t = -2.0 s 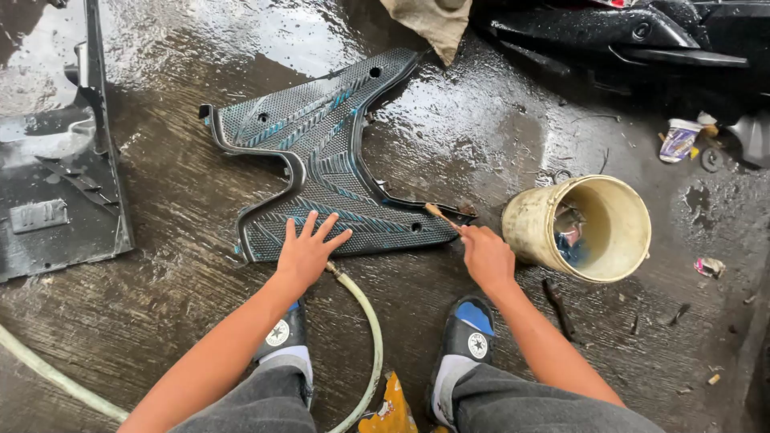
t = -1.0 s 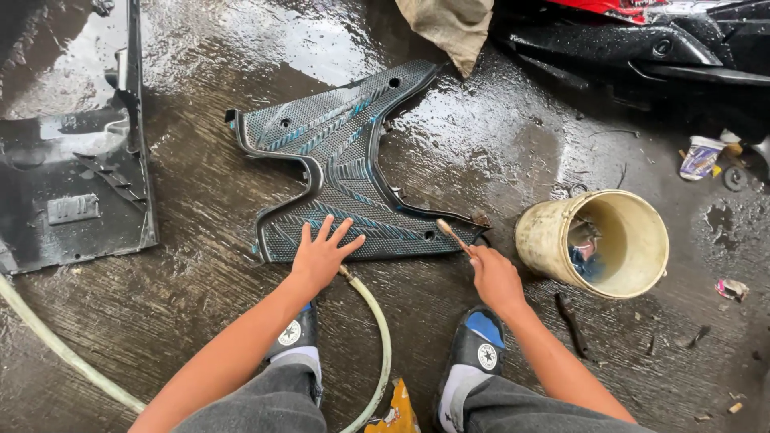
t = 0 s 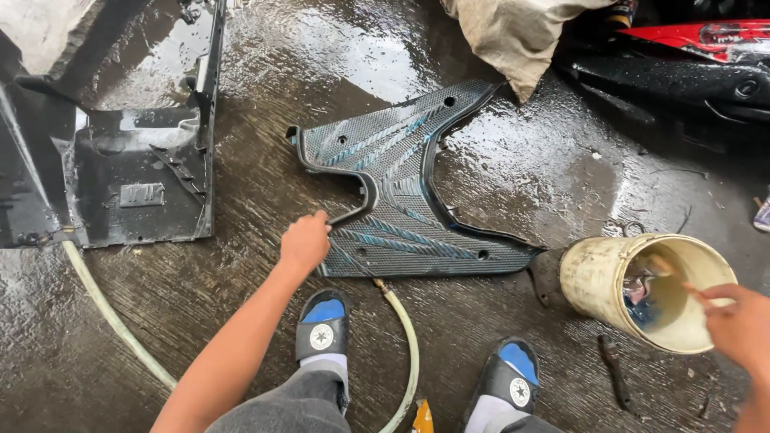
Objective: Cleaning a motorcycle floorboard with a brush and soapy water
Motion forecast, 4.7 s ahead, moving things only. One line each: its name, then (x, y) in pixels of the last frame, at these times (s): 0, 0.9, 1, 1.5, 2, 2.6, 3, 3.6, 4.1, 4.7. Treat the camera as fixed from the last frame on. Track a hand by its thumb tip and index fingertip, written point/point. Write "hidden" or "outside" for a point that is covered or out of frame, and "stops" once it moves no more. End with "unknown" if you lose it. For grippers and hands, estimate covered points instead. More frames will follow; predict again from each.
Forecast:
black and blue motorcycle floorboard: (399, 192) (432, 209) stops
orange toothbrush: (686, 286) (444, 269) (455, 266) (428, 299) (421, 309) (444, 265) (429, 265) (437, 257) (420, 279) (431, 266)
left hand: (326, 228)/(321, 226) (403, 285)/(393, 290) (403, 286)/(393, 292) (400, 288)/(392, 298) (399, 286)/(391, 296) (396, 289)/(401, 280) (395, 295)/(405, 283) stops
right hand: (712, 307)/(704, 296) (454, 295)/(447, 281) (462, 290)/(458, 271) (438, 327)/(433, 316) (429, 336)/(427, 327) (465, 259)/(463, 254) (439, 254)/(443, 252) (451, 249)/(454, 247) (433, 273)/(436, 269) (441, 259)/(445, 254)

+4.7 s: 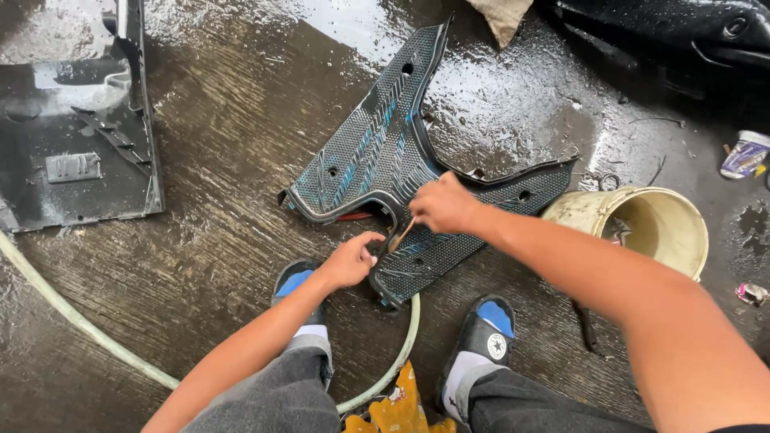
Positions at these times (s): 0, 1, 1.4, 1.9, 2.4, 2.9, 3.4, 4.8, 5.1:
orange toothbrush: (407, 229) (392, 257) (399, 260) (395, 261) (423, 222) (429, 210) (419, 212) (468, 226) (475, 221)
right hand: (417, 221)/(420, 215) (404, 248)/(406, 244) (409, 249)/(413, 245) (405, 252)/(410, 248) (436, 224)/(443, 222) (446, 214)/(450, 215) (434, 218)/(435, 217) (477, 249)/(473, 245) (483, 243)/(480, 240)

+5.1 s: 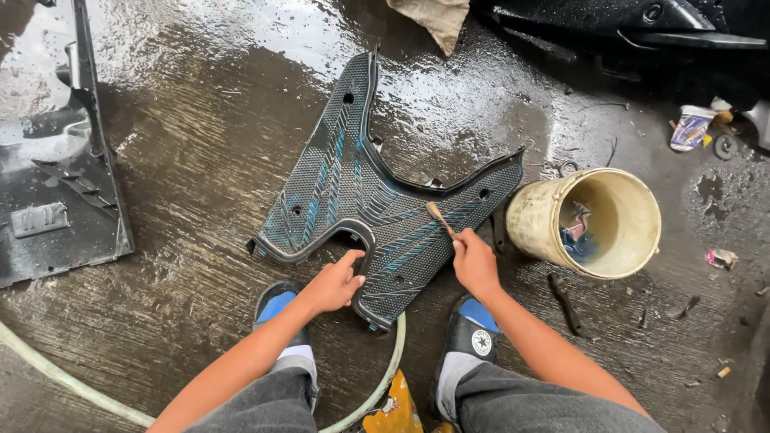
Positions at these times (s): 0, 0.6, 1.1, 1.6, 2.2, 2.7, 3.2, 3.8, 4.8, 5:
orange toothbrush: (446, 225) (476, 211) (479, 208) (453, 224) (412, 237) (370, 227) (365, 222) (367, 226) (384, 226) (366, 220)
left hand: (360, 281)/(364, 258) (358, 280)/(360, 262) (358, 280)/(359, 263) (358, 280)/(359, 260) (356, 282)/(361, 263) (356, 280)/(361, 261) (354, 280)/(360, 260) (352, 280)/(349, 241) stops
right hand: (457, 245)/(454, 243) (483, 233)/(480, 229) (487, 230)/(485, 225) (464, 243)/(460, 240) (424, 255)/(424, 251) (385, 238)/(385, 241) (383, 229)/(383, 230) (384, 235)/(382, 234) (403, 230)/(404, 231) (381, 227)/(383, 228)

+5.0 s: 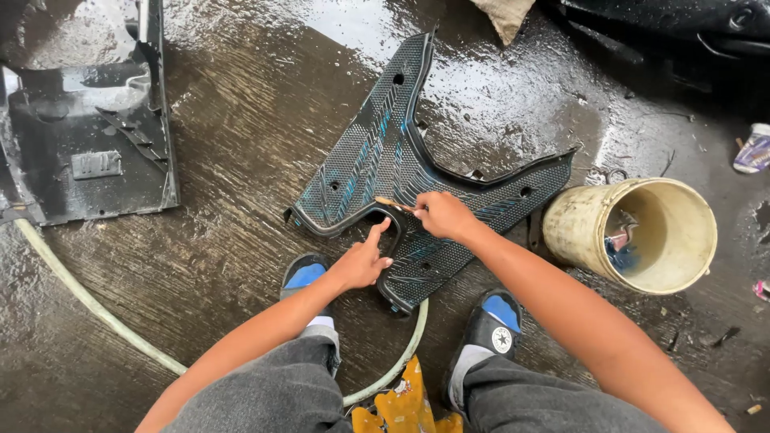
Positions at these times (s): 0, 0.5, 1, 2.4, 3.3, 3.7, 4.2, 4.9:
orange toothbrush: (403, 207) (411, 221) (419, 242) (434, 218) (452, 205) (493, 205) (493, 203) (468, 190)
right hand: (417, 215)/(419, 217) (428, 237)/(428, 239) (431, 263)/(432, 264) (449, 234)/(447, 232) (467, 224)/(464, 225) (510, 219)/(512, 220) (509, 216)/(514, 216) (485, 198)/(491, 197)

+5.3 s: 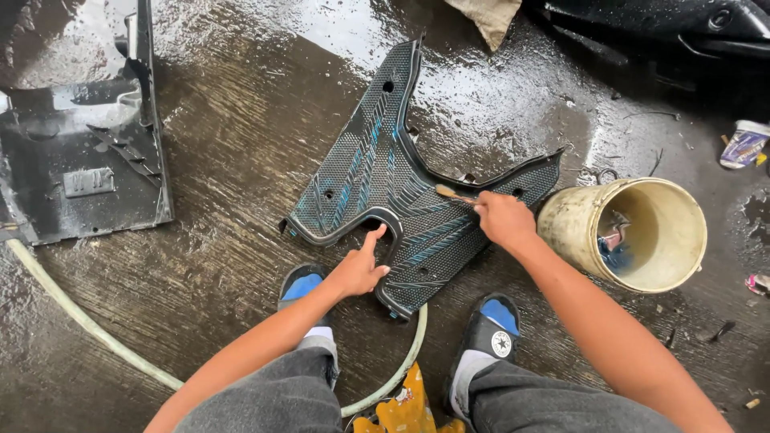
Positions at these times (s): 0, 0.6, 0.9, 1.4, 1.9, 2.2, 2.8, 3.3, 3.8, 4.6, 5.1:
black and blue motorcycle floorboard: (398, 184) (397, 182) (398, 182) (398, 184) (397, 186) (397, 183) (391, 176) (395, 174) (398, 174) (388, 137) (385, 137)
orange toothbrush: (462, 198) (444, 192) (416, 208) (434, 195) (421, 227) (426, 227) (630, 242) (583, 194) (455, 231) (511, 221) (508, 233)
pale green water hose with brass nozzle: (419, 338) (419, 338) (419, 338) (419, 338) (419, 338) (419, 338) (419, 338) (419, 338) (419, 338) (419, 338) (419, 318)
left hand: (384, 272)/(384, 230) (383, 271)/(383, 231) (383, 272)/(383, 231) (381, 271)/(382, 231) (381, 272)/(380, 233) (382, 271)/(378, 268) (375, 257)/(367, 259) (379, 256)/(373, 258) (382, 255)/(376, 257) (359, 210)/(355, 214) (387, 238)/(374, 231)
right hand: (478, 210)/(479, 208) (461, 204)/(459, 203) (433, 220)/(433, 222) (447, 210)/(449, 213) (438, 240)/(439, 241) (440, 243)/(440, 244) (660, 264)/(652, 255) (610, 232)/(602, 210) (469, 256)/(462, 252) (517, 243)/(522, 233) (420, 291)/(433, 288)

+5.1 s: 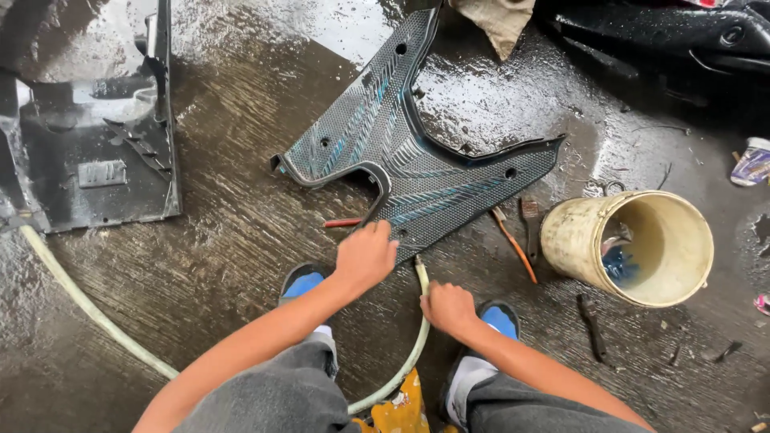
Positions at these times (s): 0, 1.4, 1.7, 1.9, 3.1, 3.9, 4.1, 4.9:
pale green water hose with brass nozzle: (425, 327) (432, 345) (431, 343) (430, 343) (430, 305) (466, 314) (459, 327) (443, 345)
left hand: (394, 246)/(381, 238) (415, 269)/(413, 271) (401, 279)/(396, 291) (356, 244)/(351, 261) (355, 241)/(354, 236) (362, 235)/(354, 234) (357, 232)/(357, 234) (360, 228)/(360, 225)
right hand: (425, 301)/(437, 298) (422, 315)/(436, 305) (420, 318)/(434, 310) (416, 317)/(429, 310) (420, 275)/(431, 272) (453, 286)/(459, 285) (443, 297)/(452, 295) (426, 315)/(442, 312)

